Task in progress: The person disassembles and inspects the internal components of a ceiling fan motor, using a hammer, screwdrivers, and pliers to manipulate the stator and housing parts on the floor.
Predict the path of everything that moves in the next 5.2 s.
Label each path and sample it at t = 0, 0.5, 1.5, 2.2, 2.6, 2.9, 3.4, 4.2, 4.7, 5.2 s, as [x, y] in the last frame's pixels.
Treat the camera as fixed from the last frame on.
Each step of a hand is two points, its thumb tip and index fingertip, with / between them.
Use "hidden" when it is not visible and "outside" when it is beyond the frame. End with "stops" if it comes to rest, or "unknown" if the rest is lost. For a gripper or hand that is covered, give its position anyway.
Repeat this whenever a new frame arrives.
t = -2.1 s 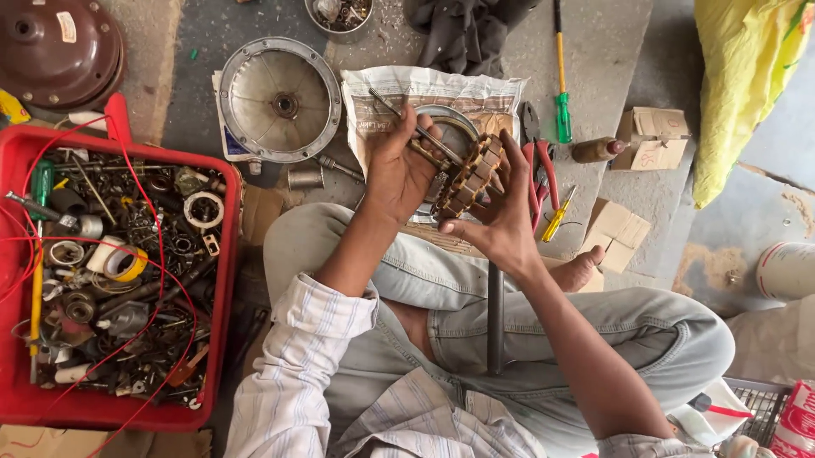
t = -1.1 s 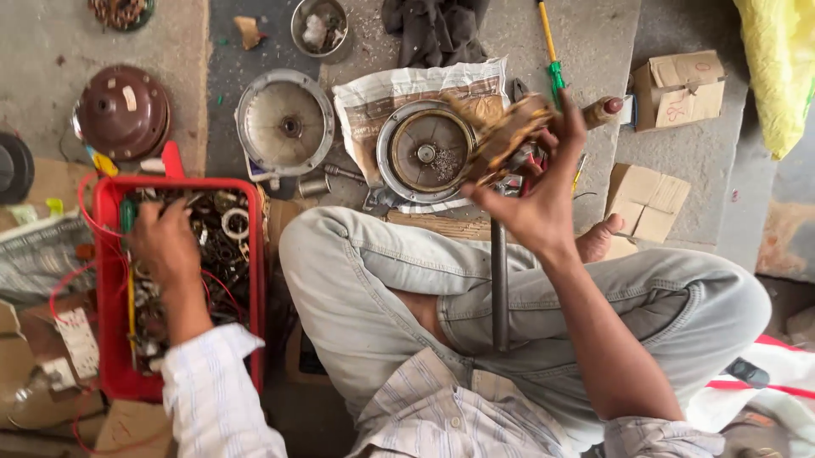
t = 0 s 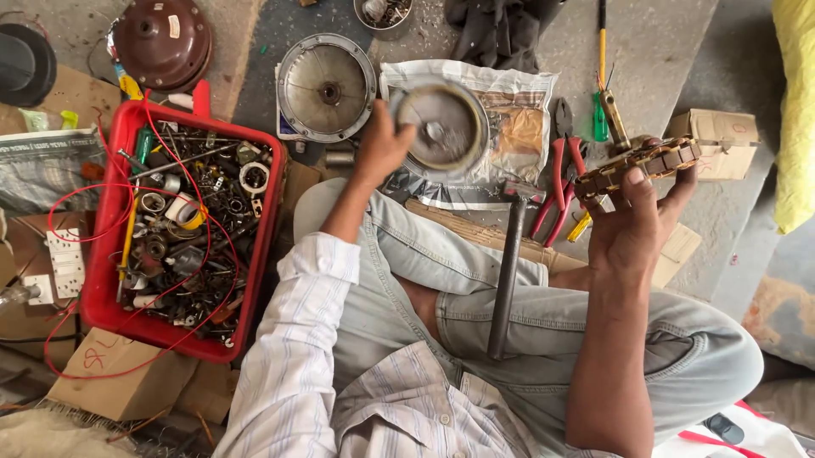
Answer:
copper-wound fan stator: [637, 168] [598, 164] [562, 162] [386, 88] [360, 81] [366, 79] [369, 78] [364, 77] [379, 84] [435, 133]
motor shaft with bearing: [616, 123] [578, 119] [546, 113] [397, 96] [370, 83] [375, 83] [380, 80] [376, 81] [339, 81] [382, 94]
round motor housing with rotor ring: [436, 130] [293, 82] [307, 86] stops
plain steel pipe: hidden hidden hidden outside [546, 1] [580, 13] [493, 184] [449, 121] hidden hidden
stained newspaper sheet: [484, 134] [484, 134] [484, 134] [484, 134] [484, 134] [484, 134] [484, 134] [463, 77] [475, 78] [475, 78]
left hand: [410, 125]/[388, 101] [290, 107]/[268, 124] [345, 91]/[311, 84] [346, 104]/[392, 69] [318, 96]/[366, 63] [328, 96]/[371, 62] [332, 93]/[376, 61] [331, 96]/[372, 64] [405, 124]/[348, 53] [457, 185]/[434, 90]
right hand: [633, 178]/[687, 149] [601, 176]/[642, 148] [578, 184]/[575, 134] [540, 7]/outside [548, 10]/outside [592, 15]/outside [505, 181]/[522, 146] [455, 137]/[475, 98] [434, 154]/[450, 110] [496, 224]/[536, 192]

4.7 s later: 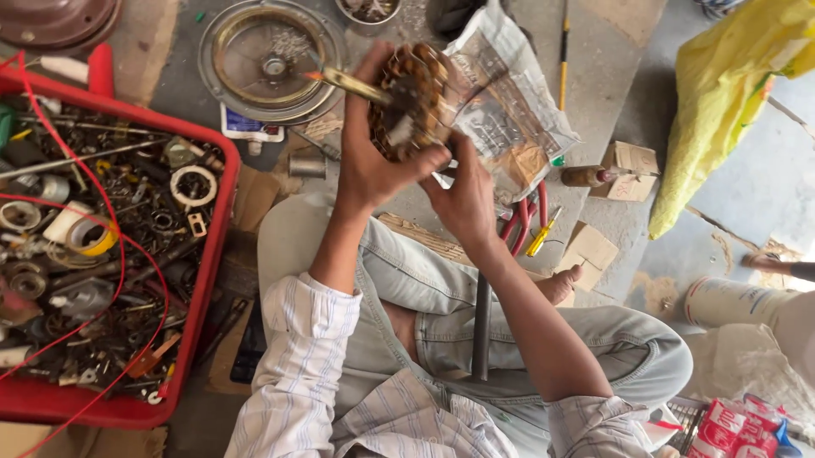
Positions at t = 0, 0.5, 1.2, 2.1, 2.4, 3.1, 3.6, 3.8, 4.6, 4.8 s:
copper-wound fan stator: [414, 102] [451, 161] [450, 155] [454, 146] [451, 143] [458, 131] [449, 133] [439, 155] [457, 143] [472, 153]
motor shaft with bearing: [360, 88] [409, 111] [464, 139] [468, 136] [469, 135] [470, 126] [472, 123] [464, 151] [487, 134] [483, 149]
hammer: [481, 299] [478, 282] [573, 271] [722, 193] [753, 275] [571, 191] [664, 236] [593, 199] [571, 203] [566, 203]
left hand: [441, 155]/[376, 53] [459, 214]/[469, 118] [472, 205]/[421, 98] [471, 187]/[421, 97] [474, 187]/[448, 127] [479, 179]/[434, 117] [473, 173]/[416, 105] [463, 190]/[410, 122] [480, 183]/[428, 116] [485, 193]/[434, 115]
right hand: [424, 173]/[450, 129] [467, 245]/[505, 214] [561, 278]/[562, 260] [718, 228]/[709, 198] [804, 250]/[752, 234] [569, 208]/[576, 195] [553, 229]/[562, 213] [582, 232]/[581, 219] [592, 249]/[582, 231] [539, 227]/[540, 211]

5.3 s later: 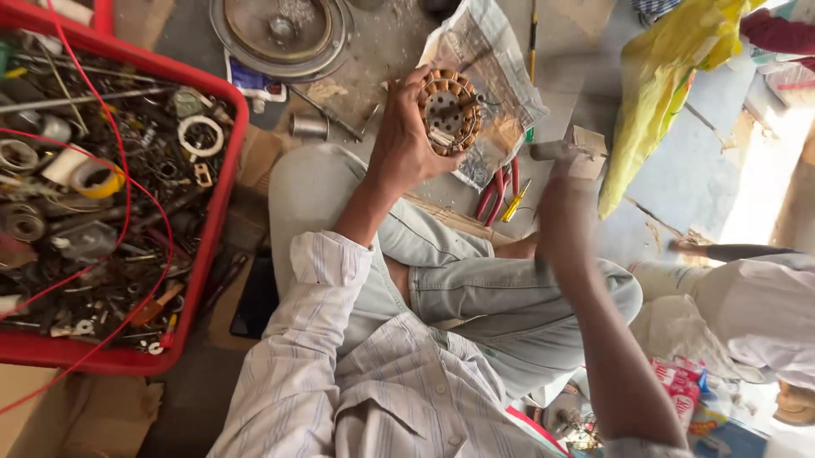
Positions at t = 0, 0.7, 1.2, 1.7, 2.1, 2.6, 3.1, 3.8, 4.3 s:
copper-wound fan stator: [446, 112] [449, 104] [460, 97] [460, 105] [521, 144] outside hidden hidden outside
plain steel pipe: hidden hidden hidden hidden [399, 129] [399, 129] [399, 129] [399, 129] [374, 100]
hammer: [573, 165] [522, 220] [474, 231] [469, 245] stops
left hand: [463, 150]/[421, 69] [467, 162]/[432, 77] [461, 154]/[432, 68] [471, 158]/[434, 102] [391, 62]/[385, 46] [285, 67]/[309, 71] [309, 71]/[330, 80] [452, 124]/[425, 76] [413, 94]/[395, 62]
right hand: [510, 188]/[516, 180] [512, 217]/[509, 213] [473, 193]/[481, 168] [486, 130]/[473, 112] [552, 140]/[544, 119] outside [354, 261]/[303, 233] [515, 200]/[515, 170] [420, 167]/[446, 117]

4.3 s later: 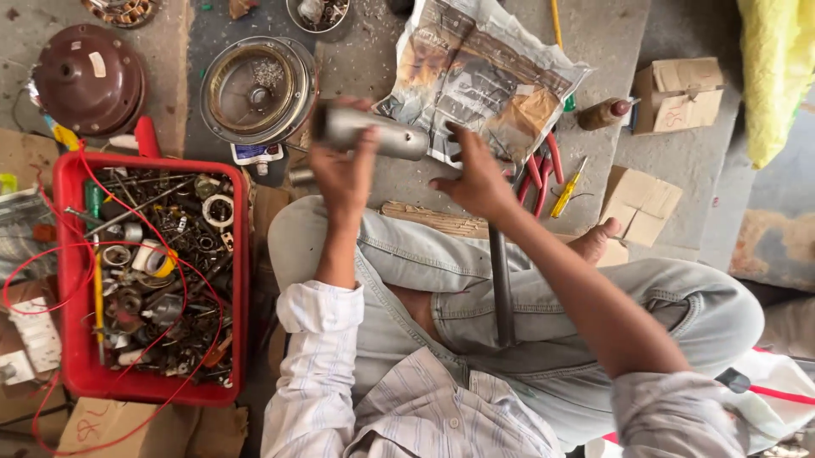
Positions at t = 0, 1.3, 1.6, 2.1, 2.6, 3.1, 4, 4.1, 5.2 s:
motor shaft with bearing: hidden [499, 155] [484, 176] [476, 208] [448, 140] [383, 108] [442, 120] [428, 111] [256, 100]
plain steel pipe: [369, 131] [363, 86] [363, 86] [363, 86] [363, 86] [363, 86] [363, 86] [363, 86] [353, 42]
left hand: [372, 130]/[349, 104] [425, 134]/[401, 99] [494, 170]/[506, 148] [489, 187]/[495, 175] [453, 134]/[449, 120] [395, 102]/[397, 92] [451, 118]/[443, 95] [437, 110]/[429, 88] [214, 92]/[204, 73]
right hand: [432, 184]/[449, 124] [508, 158]/[521, 109] [510, 144]/[510, 125] [614, 89]/[616, 80] [457, 167]/[482, 143] [465, 197]/[469, 176] [485, 184]/[495, 160] [518, 176]/[524, 148] [354, 44]/[386, 48]

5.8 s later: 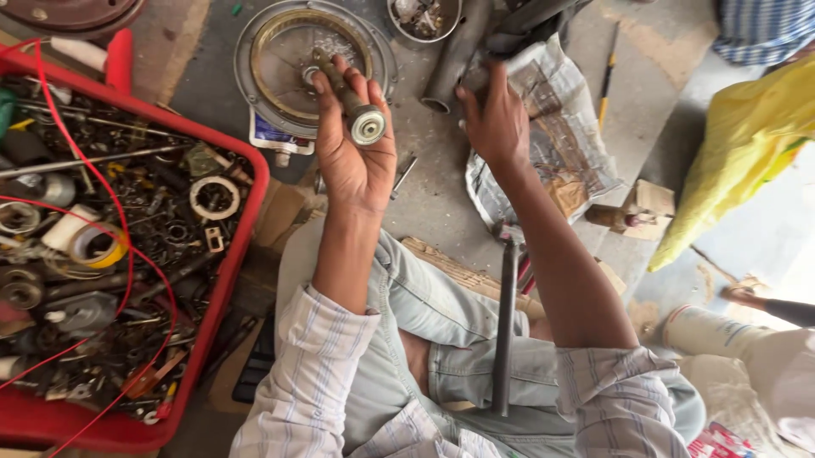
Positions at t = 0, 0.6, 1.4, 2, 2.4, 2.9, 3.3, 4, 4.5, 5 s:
motor shaft with bearing: [348, 97] [372, 99] [379, 89] [428, 131] [522, 227] [576, 241] [535, 212] stops
flanged steel pipe stand: [525, 23] outside [512, 214] [504, 216] [501, 216] stops
steel tap wrench with cross pin: [401, 181] [401, 181] [401, 181] [401, 181] [401, 181] [401, 181] [401, 181] [401, 181] [401, 181] [377, 170]
left hand: [319, 89]/[336, 63] [338, 87]/[359, 61] [352, 87]/[371, 64] [412, 129]/[428, 107] [510, 216]/[510, 191] [426, 131]/[435, 128] [394, 129]/[393, 112] [389, 175]/[406, 140] [345, 159]/[355, 158] [339, 142]/[335, 152]
right hand: [464, 92]/[490, 64] outside [544, 224]/[548, 206] [500, 234]/[547, 204] [539, 288]/[588, 270] [577, 254]/[606, 238] [602, 251]/[619, 229] [493, 279]/[532, 263] [507, 278]/[543, 264] [491, 274]/[527, 255]

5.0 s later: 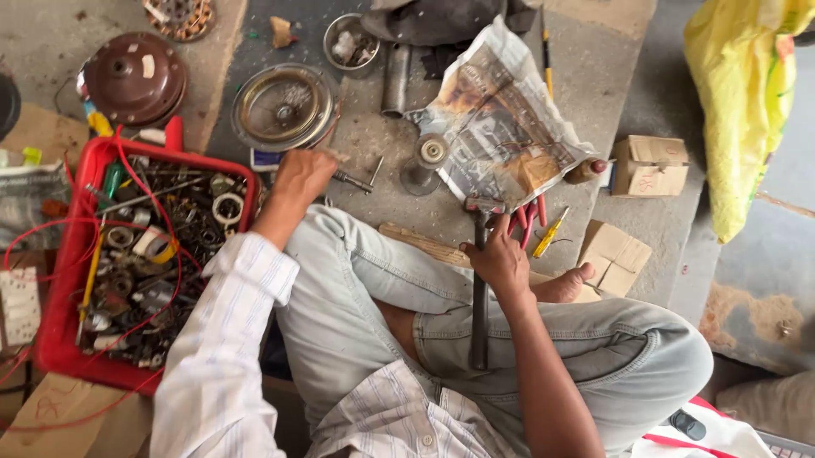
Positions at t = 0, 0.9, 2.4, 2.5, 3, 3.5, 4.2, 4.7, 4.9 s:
hammer: [480, 280] [501, 291] [475, 282] [491, 298] [498, 293] [505, 291] [467, 189] [555, 173] [458, 201]
steel tap wrench with cross pin: [346, 177] hidden hidden hidden [388, 111] [363, 110] [320, 126] [322, 128] [310, 130]
right hand: [462, 245]/[495, 221] [475, 258]/[497, 233] [444, 248]/[486, 233] [454, 255]/[505, 237] [479, 264]/[517, 244] [495, 260]/[522, 243] [544, 240]/[576, 189] [651, 235]/[648, 211] [553, 234]/[563, 194]

